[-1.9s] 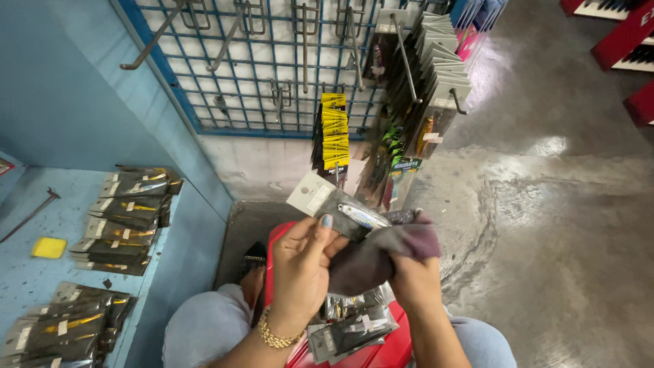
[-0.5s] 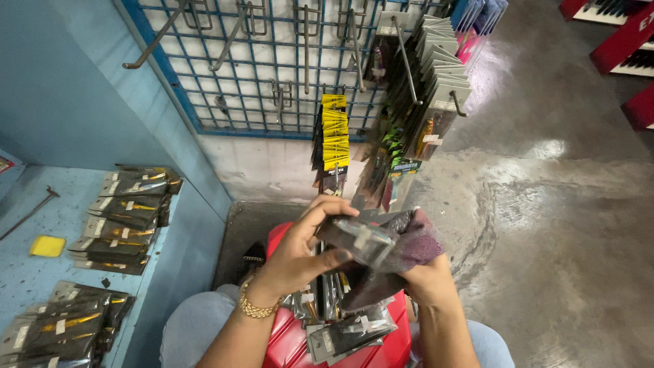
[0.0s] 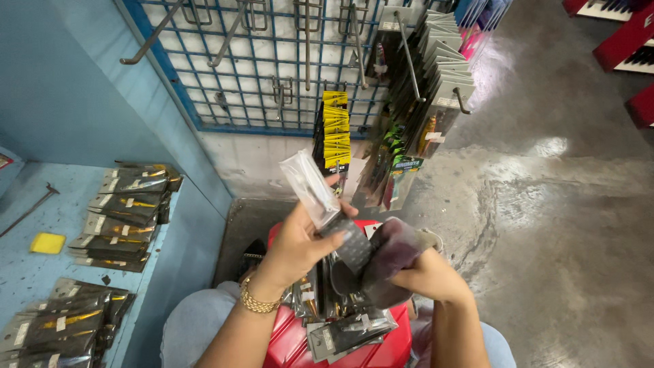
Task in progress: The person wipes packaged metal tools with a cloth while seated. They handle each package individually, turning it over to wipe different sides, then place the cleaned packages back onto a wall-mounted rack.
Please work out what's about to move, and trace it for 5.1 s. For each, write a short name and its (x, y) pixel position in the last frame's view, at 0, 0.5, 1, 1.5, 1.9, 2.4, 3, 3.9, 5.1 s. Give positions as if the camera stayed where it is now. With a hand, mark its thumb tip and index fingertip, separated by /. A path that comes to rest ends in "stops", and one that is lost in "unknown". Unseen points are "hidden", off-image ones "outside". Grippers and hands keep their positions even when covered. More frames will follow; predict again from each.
silver lure in clear packet with black card: (327, 212) (352, 227) (354, 225) (359, 219) (369, 230) (369, 251) (363, 288) (361, 287) (379, 244)
purple and grey cloth: (393, 258) (399, 248) (383, 257) (382, 253) (391, 250) (399, 246) (411, 239) (409, 237) (414, 243)
left hand: (349, 240)/(338, 185) (363, 285)/(375, 216) (350, 287)/(372, 248) (349, 291)/(365, 232) (355, 272)/(368, 224) (370, 273)/(389, 243) (370, 282)/(386, 270) (366, 277)/(391, 256) (370, 274)/(392, 234)
right hand: (381, 279)/(381, 258) (379, 273)/(372, 260) (363, 263)/(366, 240) (365, 252)/(376, 241) (375, 258)/(385, 247) (403, 236)/(414, 227) (409, 223)/(427, 217) (405, 237)/(424, 226) (407, 247)/(431, 220)

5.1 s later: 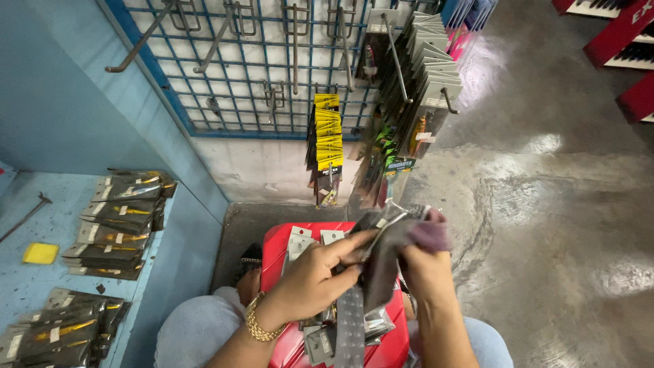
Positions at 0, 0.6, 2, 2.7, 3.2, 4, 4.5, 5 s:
silver lure in clear packet with black card: (370, 245) (371, 233) (380, 250) (372, 231) (353, 235) (298, 216) (350, 228) (341, 221)
purple and grey cloth: (406, 243) (401, 241) (412, 248) (393, 243) (399, 230) (379, 262) (375, 254) (420, 228)
left hand: (360, 276)/(382, 236) (358, 274)/(377, 234) (367, 290)/(384, 251) (348, 282)/(372, 237) (346, 248)/(362, 216) (299, 244)/(256, 205) (351, 248)/(355, 223) (330, 238)/(330, 221)
right hand: (399, 248)/(422, 220) (389, 250)/(417, 235) (418, 238)/(427, 227) (369, 264)/(374, 253) (399, 233)/(400, 225) (370, 284)/(369, 271) (366, 244)/(361, 238) (441, 220)/(442, 218)

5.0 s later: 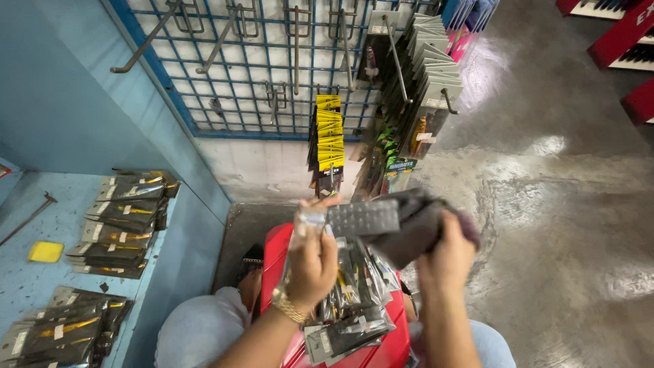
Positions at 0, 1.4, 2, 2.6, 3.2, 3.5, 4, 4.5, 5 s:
silver lure in clear packet with black card: (342, 219) (339, 231) (277, 199) (323, 215) (341, 210) (327, 222) (321, 227) stops
purple and grey cloth: (421, 227) (383, 246) (378, 250) (376, 255) (407, 253) (402, 270) (402, 282) stops
left hand: (331, 235)/(331, 218) (317, 222)/(332, 222) (262, 195)/(276, 178) (323, 223)/(340, 204) (356, 244)/(346, 220) (350, 252)/(335, 214) (343, 267)/(333, 222) (342, 271)/(336, 220) (342, 271)/(340, 222)
right hand: (442, 218)/(443, 217) (354, 252)/(364, 235) (375, 267)/(382, 251) (360, 256)/(390, 257) (378, 257)/(416, 260) (366, 269)/(398, 288) (359, 279)/(383, 303) (364, 287)/(406, 304) (363, 290)/(397, 302)

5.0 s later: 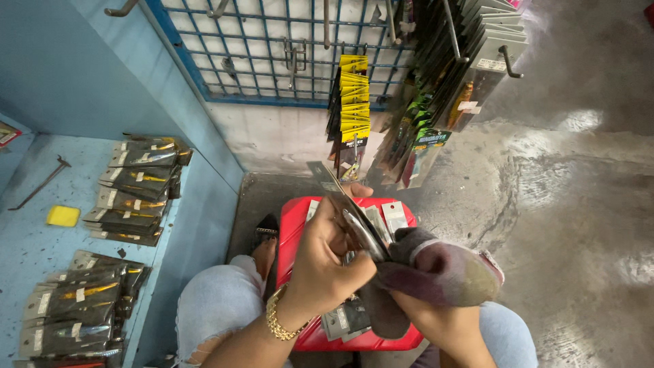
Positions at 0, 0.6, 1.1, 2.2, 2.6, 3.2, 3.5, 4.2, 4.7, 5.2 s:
silver lure in clear packet with black card: (350, 213) (360, 220) (384, 249) (387, 246) stops
purple and grey cloth: (437, 276) (445, 258) (440, 244) (451, 249) stops
left hand: (371, 259)/(372, 204) (372, 243)/(247, 158) (378, 266)/(380, 282) (366, 259)/(382, 259) (374, 257)/(384, 266) (372, 261)/(377, 248) (376, 260)/(381, 256) (377, 264)/(372, 272) (376, 267)/(370, 274) (374, 257)/(374, 271)
right hand: (391, 277)/(428, 292) (425, 272)/(456, 266) (426, 249)/(427, 238) (428, 256)/(428, 236) (430, 252)/(426, 243) (430, 255)/(424, 232) (426, 252)/(421, 235) (428, 254)/(432, 235) stops

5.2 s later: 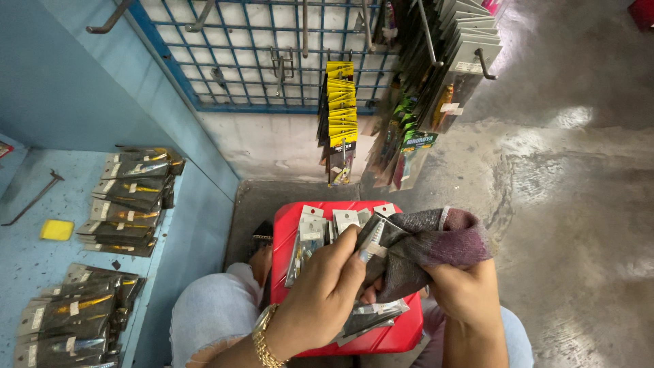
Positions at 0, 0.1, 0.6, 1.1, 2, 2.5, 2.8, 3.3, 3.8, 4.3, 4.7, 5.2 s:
silver lure in clear packet with black card: (374, 245) (374, 246) (374, 246) (374, 246) (374, 247) (376, 249) (372, 246) (382, 234) (383, 230) stops
purple and grey cloth: (435, 245) (435, 246) (435, 245) (435, 246) (436, 246) (437, 248) (437, 243) (410, 250) (407, 249) (408, 245) stops
left hand: (362, 259)/(363, 272) (357, 260)/(356, 271) (360, 256)/(360, 274) (359, 264)/(369, 273) (354, 267)/(367, 259) (357, 261)/(366, 263) (380, 286)/(379, 228) (380, 302)/(385, 228) (388, 321)/(365, 233) (398, 313)/(391, 224) (404, 321)/(385, 224) (403, 316)/(397, 231)
right hand: (412, 257)/(414, 235) (410, 254)/(412, 236) (412, 255)/(411, 236) (412, 255)/(412, 237) (415, 258)/(414, 234) (417, 260)/(423, 233) (413, 276)/(438, 261) (389, 258)/(396, 238) (387, 261)/(406, 217) (392, 261)/(408, 221) (391, 261)/(412, 215) (395, 256)/(399, 236)

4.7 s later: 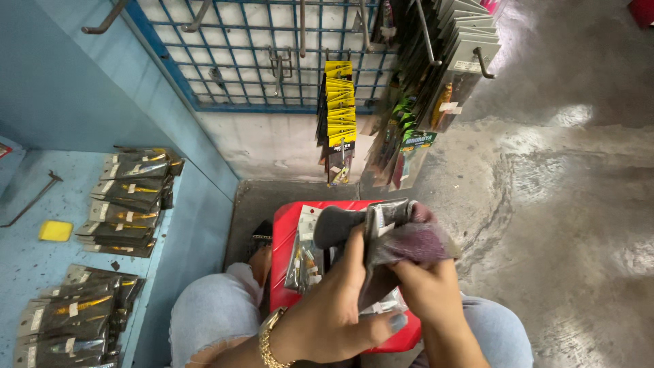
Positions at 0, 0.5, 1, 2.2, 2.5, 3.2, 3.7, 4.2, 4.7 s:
silver lure in clear packet with black card: (383, 227) (382, 229) (367, 224) (360, 221) (378, 233) (379, 237) (378, 237) (366, 237) (355, 227)
purple and grey cloth: (407, 245) (409, 244) (409, 243) (414, 233) (421, 237) (435, 245) (423, 241) (441, 226) (419, 251)
left hand: (401, 322)/(383, 224) (400, 317)/(394, 231) (356, 275)/(387, 209) (340, 268)/(346, 217) (361, 281)/(363, 233) (383, 267)/(395, 229) (351, 281)/(385, 231) (377, 260)/(372, 225) (390, 261)/(368, 236)
right hand: (389, 261)/(410, 215) (393, 256)/(397, 236) (394, 253)/(406, 211) (400, 255)/(404, 243) (391, 248)/(405, 232) (420, 255)/(418, 240) (389, 265)/(399, 237) (457, 222)/(467, 200) (417, 247)/(425, 219)

